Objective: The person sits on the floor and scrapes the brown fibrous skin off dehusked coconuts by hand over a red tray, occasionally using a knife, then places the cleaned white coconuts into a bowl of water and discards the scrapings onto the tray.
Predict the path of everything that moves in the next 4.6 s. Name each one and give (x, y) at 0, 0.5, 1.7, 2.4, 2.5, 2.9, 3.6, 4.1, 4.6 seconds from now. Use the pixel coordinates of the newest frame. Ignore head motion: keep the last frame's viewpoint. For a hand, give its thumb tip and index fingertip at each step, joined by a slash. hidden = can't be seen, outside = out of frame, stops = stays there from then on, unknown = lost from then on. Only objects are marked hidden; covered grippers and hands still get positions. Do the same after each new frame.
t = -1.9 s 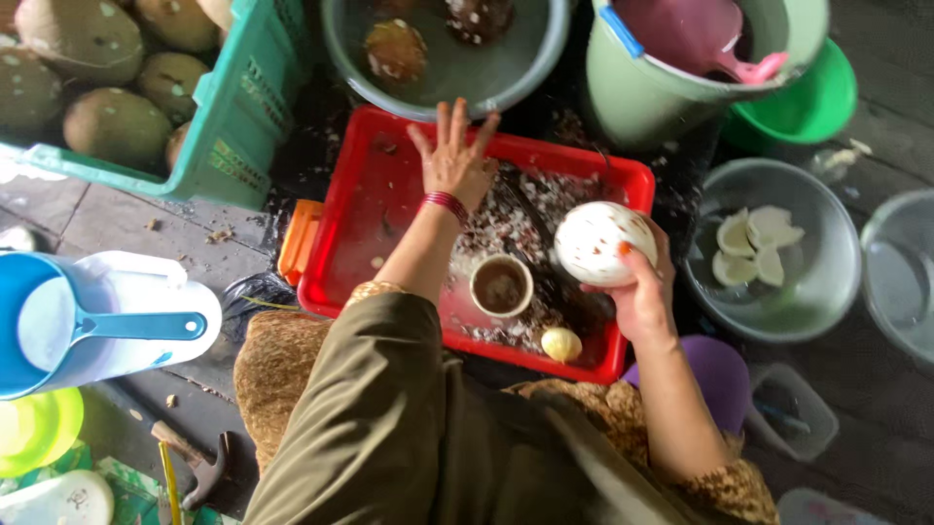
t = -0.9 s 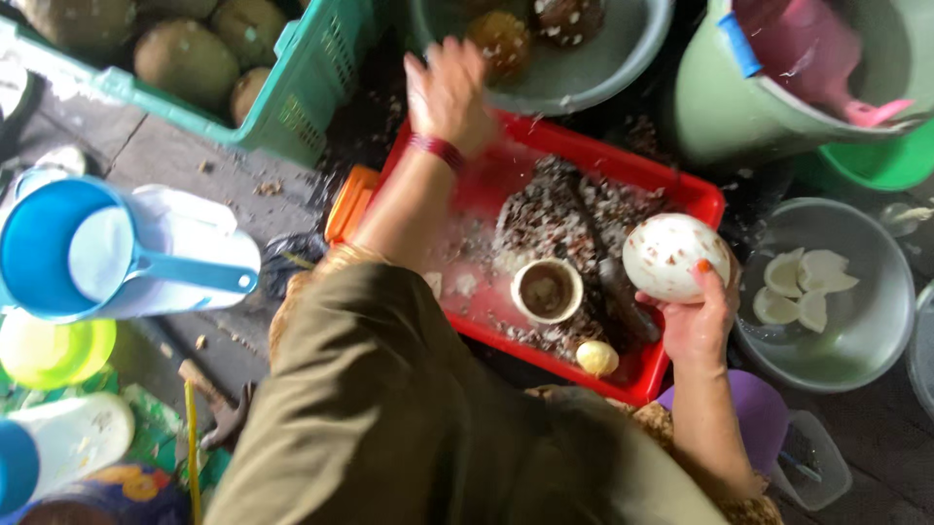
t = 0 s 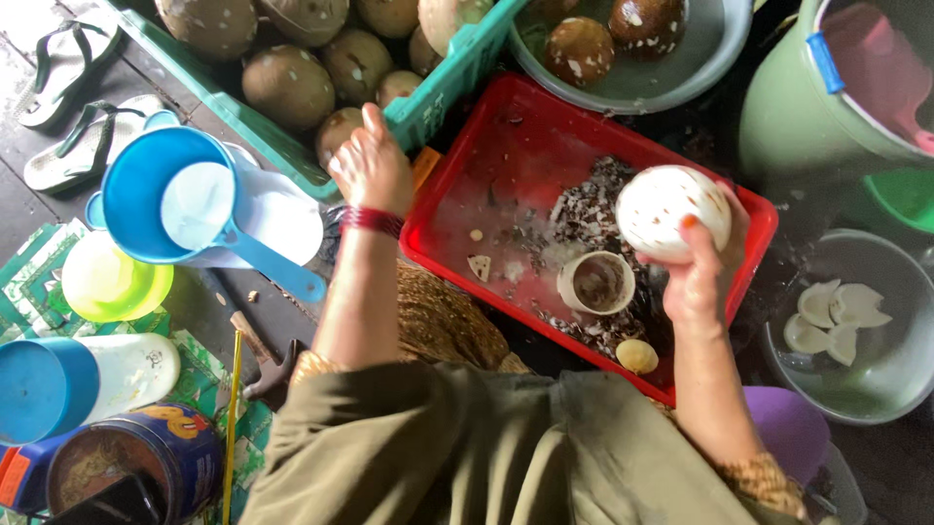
white peeled coconut with brown flecks: (671, 213) (336, 54) (328, 142) stops
small round coconut: (455, 17) (455, 17) (647, 70) (620, 2) (643, 29) (599, 242) (616, 299) stops
small dark peeling knife: hidden hidden hidden hidden hidden hidden hidden (650, 283) (671, 246)
left hand: (381, 146)/(373, 129) (500, 187)/(496, 178) (520, 176)/(526, 166) (506, 172)/(507, 162) (517, 170)/(515, 155) (595, 258)/(595, 201) (605, 345)/(598, 245) (602, 347)/(603, 253) (619, 341)/(610, 251)
right hand: (692, 224)/(719, 182) (328, 115)/(305, 12) (625, 95)/(689, 42) (625, 16)/(631, 12) (663, 42)/(657, 45) (637, 267)/(655, 213) (626, 322)/(630, 285) (612, 312)/(636, 280) (672, 284)/(682, 262)

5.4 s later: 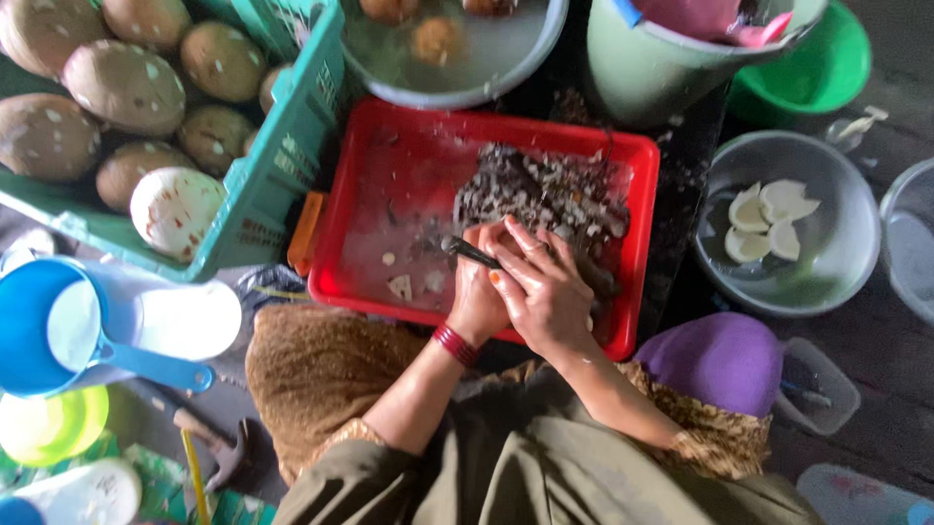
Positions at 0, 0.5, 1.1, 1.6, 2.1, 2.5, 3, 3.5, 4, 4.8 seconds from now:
small round coconut: (511, 255) (519, 259) (520, 258) (511, 250) (508, 243) (515, 245) (517, 243) (505, 231) (505, 244) (512, 246)
small dark peeling knife: (476, 254) hidden hidden hidden hidden hidden (529, 189) hidden hidden hidden
left hand: (542, 271)/(510, 229) (534, 286)/(515, 224) (535, 293)/(506, 229) (536, 266)/(516, 222) (536, 266)/(502, 208) (539, 278)/(510, 209) (539, 283)/(503, 210) (533, 259)/(512, 204) (536, 269)/(516, 207) (530, 267)/(515, 212)
right hand: (507, 258)/(508, 239) (529, 240)/(523, 237) (521, 224)/(506, 221) (525, 231)/(521, 223) (531, 251)/(526, 240) (527, 221)/(525, 201) (537, 229)/(523, 233) (505, 248)/(516, 249) (518, 249)/(515, 228) (518, 235)/(516, 230)

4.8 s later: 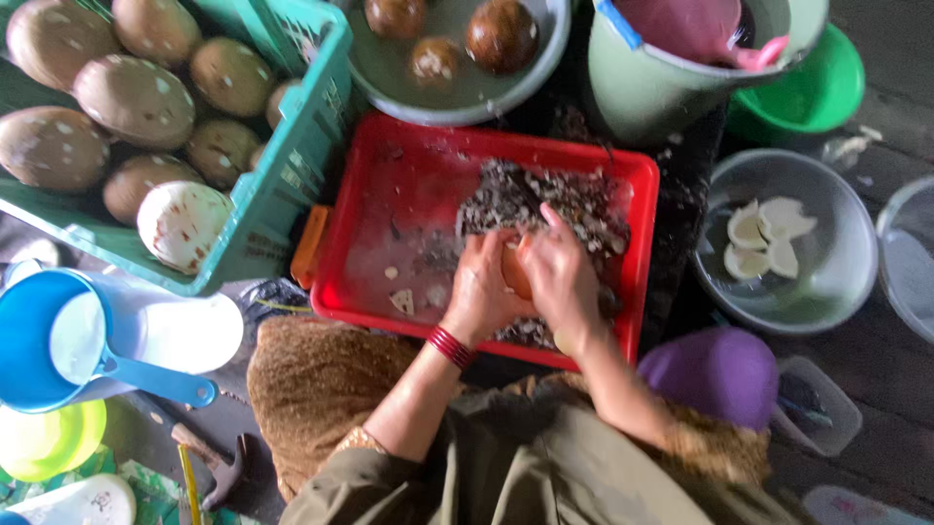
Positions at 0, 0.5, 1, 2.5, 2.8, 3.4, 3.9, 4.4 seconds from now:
right hand: (521, 257)/(519, 252) (526, 262)/(521, 241) (521, 265)/(519, 252) (542, 230)/(531, 235) (530, 252)/(527, 240) (547, 228)/(534, 224) (537, 223)/(521, 231) (517, 251)/(517, 232)

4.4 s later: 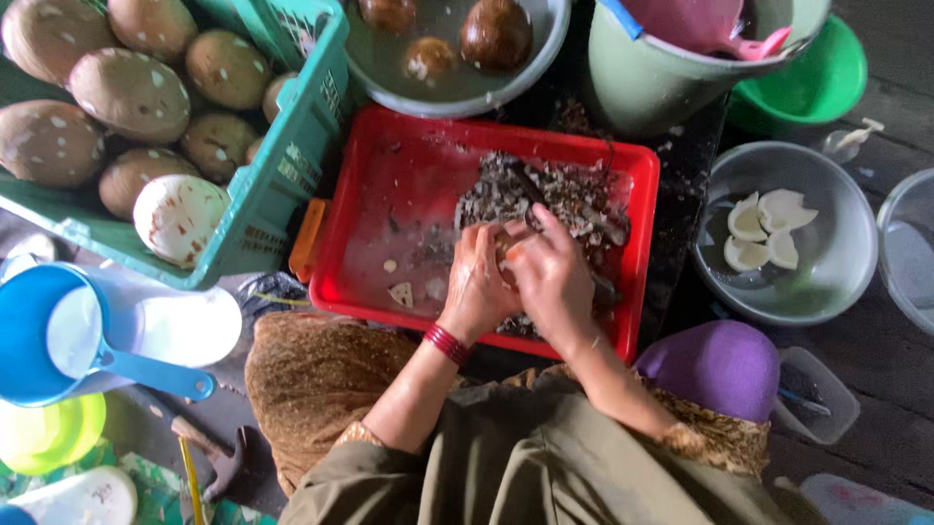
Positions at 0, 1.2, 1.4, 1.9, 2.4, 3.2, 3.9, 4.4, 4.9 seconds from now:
small dark peeling knife: hidden (522, 204) (538, 200) hidden hidden (550, 202) (526, 205) hidden hidden
left hand: (529, 283)/(504, 224) (532, 296)/(514, 225) (539, 293)/(505, 223) (527, 267)/(512, 217) (541, 295)/(498, 219) (517, 301)/(494, 220) (523, 297)/(493, 220) (526, 282)/(500, 221) (538, 281)/(509, 226)
right hand: (516, 250)/(516, 230) (529, 227)/(514, 228) (541, 233)/(526, 231) (521, 245)/(517, 238) (542, 226)/(533, 222) (559, 218)/(541, 214) (542, 227)/(522, 219) (521, 247)/(514, 230) (513, 270)/(515, 251)

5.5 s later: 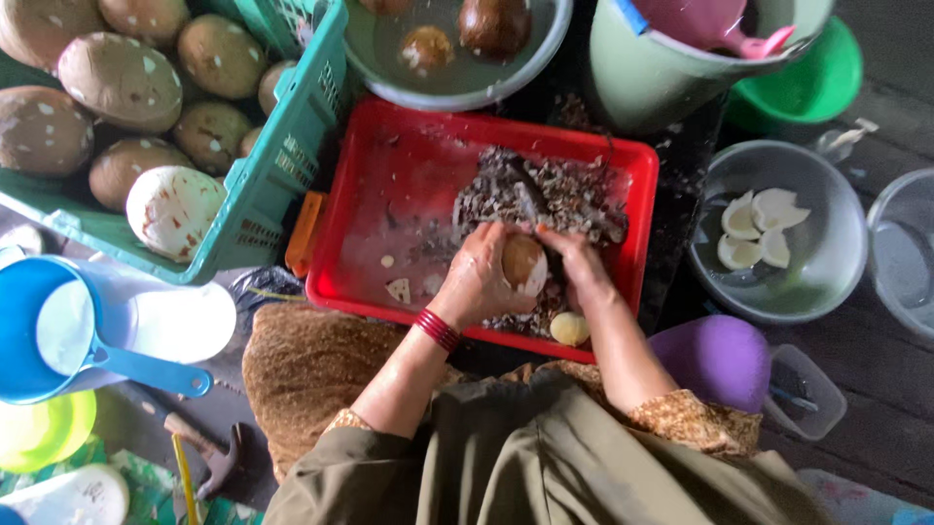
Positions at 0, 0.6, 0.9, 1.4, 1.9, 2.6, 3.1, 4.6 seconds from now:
small round coconut: (520, 262) (518, 255) (517, 253) (519, 258) (514, 253) (507, 248) stops
small dark peeling knife: (528, 209) (525, 206) (520, 197) (524, 196) (528, 196) (479, 252) hidden hidden
left hand: (531, 298)/(521, 225) (531, 288)/(506, 224) (534, 283)/(509, 221) (518, 292)/(513, 223) (529, 284)/(501, 217) (535, 287)/(518, 223) (534, 273)/(517, 214) (533, 278)/(516, 211)
right hand: (539, 228)/(521, 233) (529, 233)/(518, 232) (531, 229)/(519, 228) (543, 223)/(532, 224) (523, 218)/(505, 216) (514, 265)/(517, 250) (510, 258)/(510, 245) (513, 249)/(512, 248)

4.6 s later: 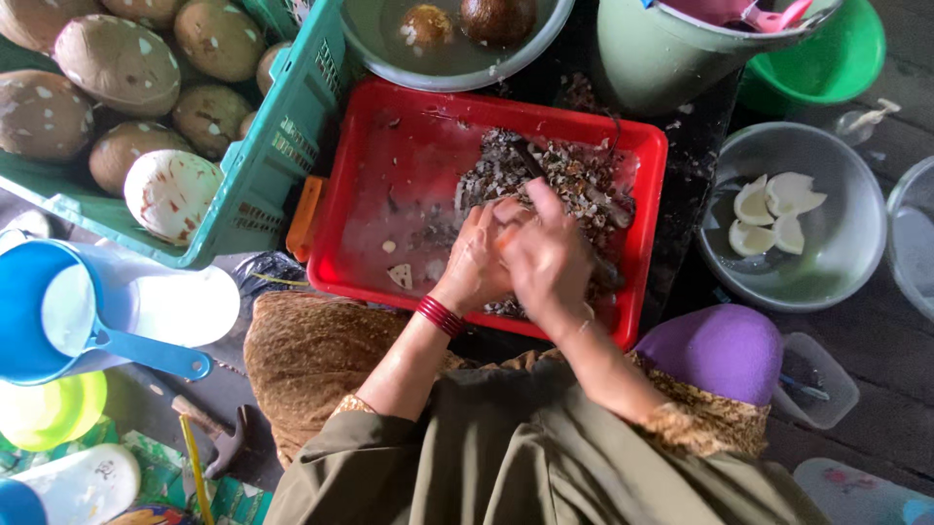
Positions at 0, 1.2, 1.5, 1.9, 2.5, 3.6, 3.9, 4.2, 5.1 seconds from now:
small dark peeling knife: hidden hidden (544, 180) (488, 225) (539, 189) (532, 170) (531, 166) (529, 170) hidden
left hand: (539, 267)/(521, 198) (543, 276)/(530, 218) (527, 283)/(520, 206) (542, 256)/(521, 195) (537, 251)/(515, 198) (533, 249)/(512, 196) (534, 260)/(508, 196) (537, 260)/(502, 194) (538, 250)/(512, 188)
right hand: (518, 237)/(517, 236) (525, 211)/(520, 203) (558, 206)/(535, 197) (516, 235)/(519, 211) (539, 199)/(524, 188) (525, 219)/(529, 213) (527, 201)/(512, 205) (534, 197)/(520, 189) (528, 208)/(530, 194)

